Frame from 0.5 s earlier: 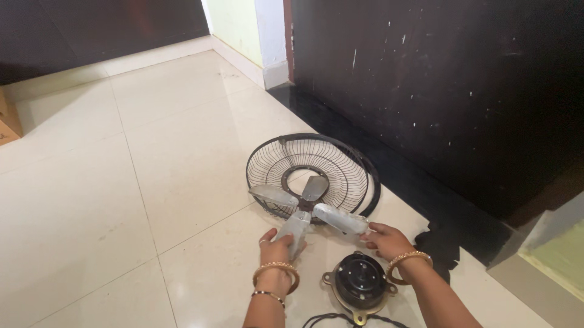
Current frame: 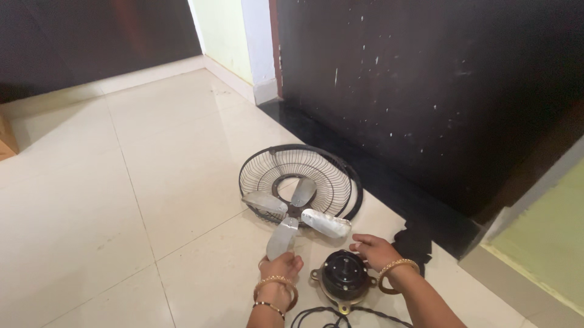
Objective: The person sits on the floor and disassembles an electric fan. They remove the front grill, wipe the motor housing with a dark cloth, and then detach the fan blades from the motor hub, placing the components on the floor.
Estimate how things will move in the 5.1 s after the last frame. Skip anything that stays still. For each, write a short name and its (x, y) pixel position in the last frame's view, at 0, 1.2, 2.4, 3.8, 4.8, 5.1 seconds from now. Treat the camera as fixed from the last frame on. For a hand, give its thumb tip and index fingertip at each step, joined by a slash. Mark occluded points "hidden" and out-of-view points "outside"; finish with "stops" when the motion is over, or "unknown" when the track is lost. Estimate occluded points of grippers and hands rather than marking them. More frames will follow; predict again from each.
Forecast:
left hand: (292, 254)/(279, 253) (339, 286)/(339, 265) (343, 291)/(342, 270) (347, 279)/(349, 270) (351, 283)/(344, 275) (351, 285)/(345, 277)
right hand: (358, 245)/(355, 238) (344, 273)/(346, 265) (348, 279)/(350, 272) (358, 283)/(347, 247) (356, 280)/(348, 255) (357, 282)/(347, 257)

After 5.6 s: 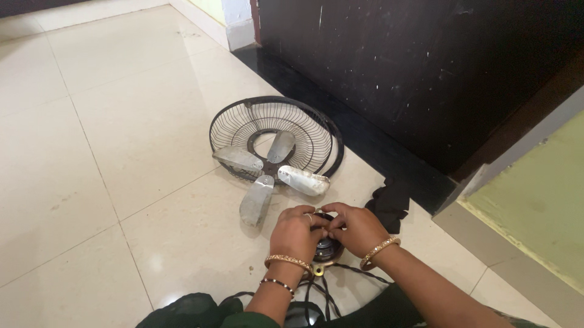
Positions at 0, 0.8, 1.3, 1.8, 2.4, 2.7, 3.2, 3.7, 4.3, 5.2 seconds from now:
left hand: (324, 233)/(326, 224) (325, 233)/(325, 224) (319, 245)/(312, 198) (317, 245)/(312, 198) (317, 245)/(313, 198) (317, 246)/(313, 198) (316, 244)/(312, 198) (317, 244)/(312, 197) (316, 242)/(311, 198) (307, 229)/(312, 215)
right hand: (332, 233)/(325, 209) (331, 232)/(324, 210) (323, 233)/(326, 226) (322, 233)/(325, 227) (327, 235)/(321, 225) (323, 233)/(322, 227) (320, 230)/(322, 225) (321, 233)/(321, 223) (326, 233)/(320, 220) (356, 229)/(343, 224)

